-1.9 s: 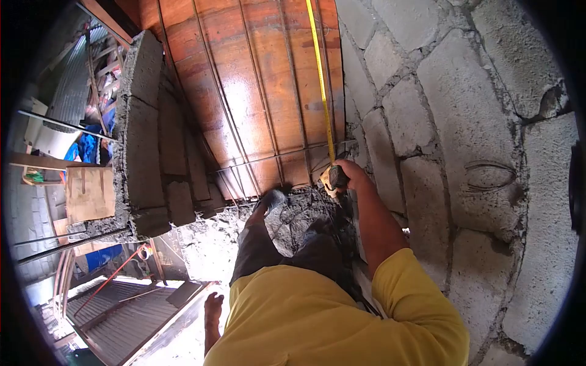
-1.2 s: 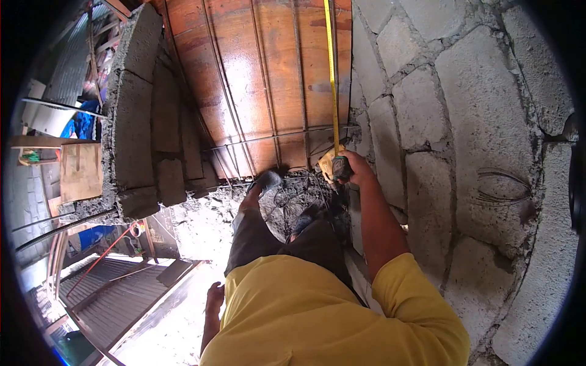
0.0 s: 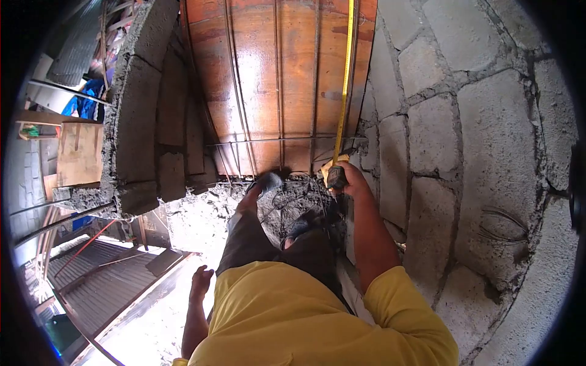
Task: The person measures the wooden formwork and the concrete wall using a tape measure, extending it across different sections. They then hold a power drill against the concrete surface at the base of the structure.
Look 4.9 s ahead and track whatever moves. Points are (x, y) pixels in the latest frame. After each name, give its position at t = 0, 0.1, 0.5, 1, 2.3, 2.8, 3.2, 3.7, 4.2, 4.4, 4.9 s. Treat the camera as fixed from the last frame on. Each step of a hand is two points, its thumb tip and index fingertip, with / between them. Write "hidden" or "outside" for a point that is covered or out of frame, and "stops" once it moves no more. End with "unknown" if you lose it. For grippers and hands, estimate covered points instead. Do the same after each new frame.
left hand: (213, 272)/(207, 267) (214, 274)/(208, 269) (209, 268)/(205, 263) (210, 262)/(206, 258) (219, 275)/(215, 272) (221, 266)/(220, 264) (218, 269)/(216, 267) (219, 261)/(216, 259) (219, 264)/(220, 263) (218, 261)/(216, 259) (216, 259)/(212, 258)

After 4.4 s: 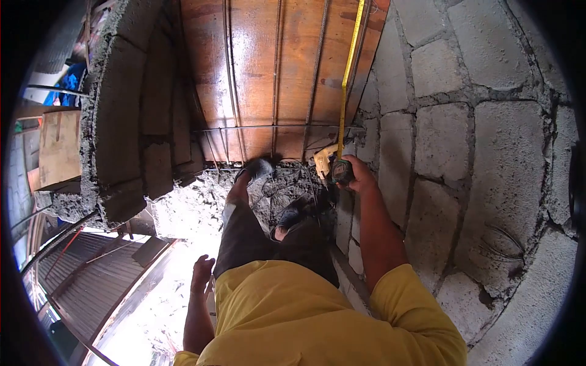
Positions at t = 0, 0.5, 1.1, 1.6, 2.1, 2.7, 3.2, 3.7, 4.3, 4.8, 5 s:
tape measure with yellow blade: (342, 172) (341, 171) (342, 208) (320, 250) (314, 215) (324, 205) (339, 204) (331, 214) (327, 212) (326, 207) (326, 206)
left hand: (212, 260)/(209, 257) (211, 259)/(206, 256) (143, 262)/(126, 259) (85, 244)/(63, 256) (93, 221)/(78, 227) (83, 221)/(79, 219) (57, 216)/(56, 217) (64, 218)/(76, 208) stops
right hand: (345, 155)/(338, 161) (344, 154)/(338, 160) (346, 193)/(337, 198) (318, 242)/(313, 238) (304, 209)/(302, 209) (322, 191)/(319, 195) (337, 189)/(334, 194) (330, 198)/(327, 199) (328, 194)/(322, 199) (325, 192)/(318, 196) (324, 190)/(318, 195)

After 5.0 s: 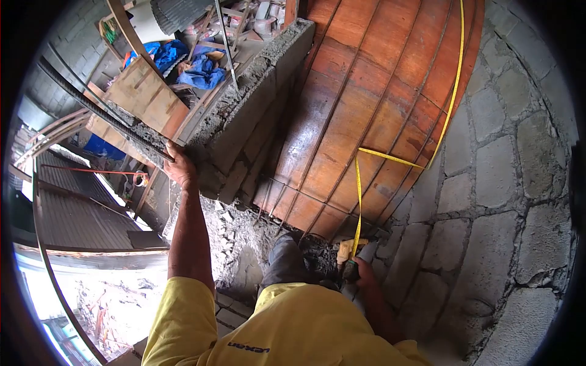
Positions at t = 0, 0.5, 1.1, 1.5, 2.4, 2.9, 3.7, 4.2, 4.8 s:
tape measure with yellow blade: (351, 270) (349, 270) (347, 271) (348, 270) (347, 267) (344, 268) (340, 266) stops
right hand: (354, 258)/(348, 261) (354, 258)/(347, 261) (352, 258)/(346, 262) (350, 257)/(347, 261) (349, 252)/(344, 255) (348, 253)/(343, 257) (345, 251)/(340, 256) (341, 253)/(337, 257) (340, 254)/(336, 258)

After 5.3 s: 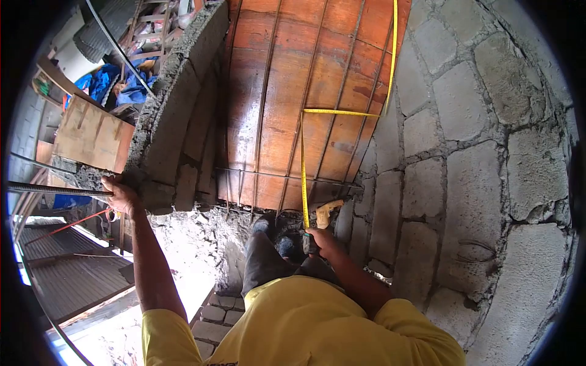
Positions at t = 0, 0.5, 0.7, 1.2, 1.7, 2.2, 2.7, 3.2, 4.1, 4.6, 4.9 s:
tape measure with yellow blade: (309, 243) (308, 242) (308, 241) (308, 241) (314, 255) (280, 253) (230, 240) (225, 227) (221, 226) (223, 225) (218, 211)
left hand: (103, 177)/(114, 177) (103, 177)/(113, 176) (103, 177)/(113, 176) (105, 178)/(111, 178) (122, 201)/(109, 206) (278, 248)/(281, 240) (226, 223)/(233, 225) (219, 214)/(222, 216) (215, 205)/(220, 213) (220, 210)/(222, 212) (214, 193)/(219, 201)
right hand: (307, 229)/(306, 234) (306, 227)/(305, 233) (306, 228)/(305, 232) (306, 227)/(304, 232) (310, 242)/(308, 245) (278, 243)/(280, 245) (305, 237)/(310, 226) (341, 239)/(337, 241) (349, 253)/(347, 253) (349, 256)/(347, 258) (348, 251)/(343, 255)

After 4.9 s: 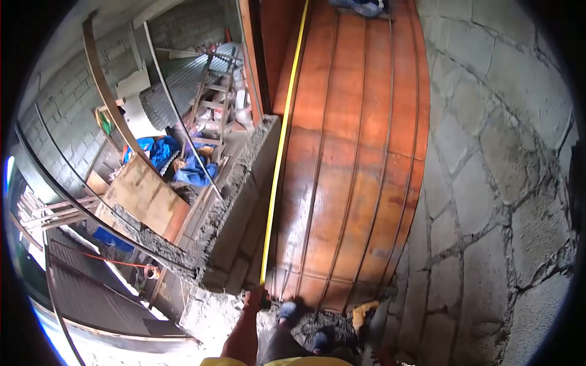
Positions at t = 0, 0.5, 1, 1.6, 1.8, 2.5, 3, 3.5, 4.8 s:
tape measure with yellow blade: (264, 300) (254, 294) (265, 271) (267, 263) (269, 257) (276, 246) (278, 242) stops
left hand: (263, 286)/(266, 292) (257, 286)/(257, 289) (263, 262)/(266, 265) (265, 251)/(268, 256) (267, 245)/(269, 250) (270, 234)/(273, 238) (269, 227)/(274, 233) stops
right hand: (376, 343)/(372, 347) (365, 326)/(363, 330) (365, 349)/(364, 350) (353, 344)/(353, 346) (353, 340)/(353, 342) (347, 339)/(347, 342) (344, 333)/(346, 337) (345, 327)/(345, 332) (367, 308)/(373, 304)

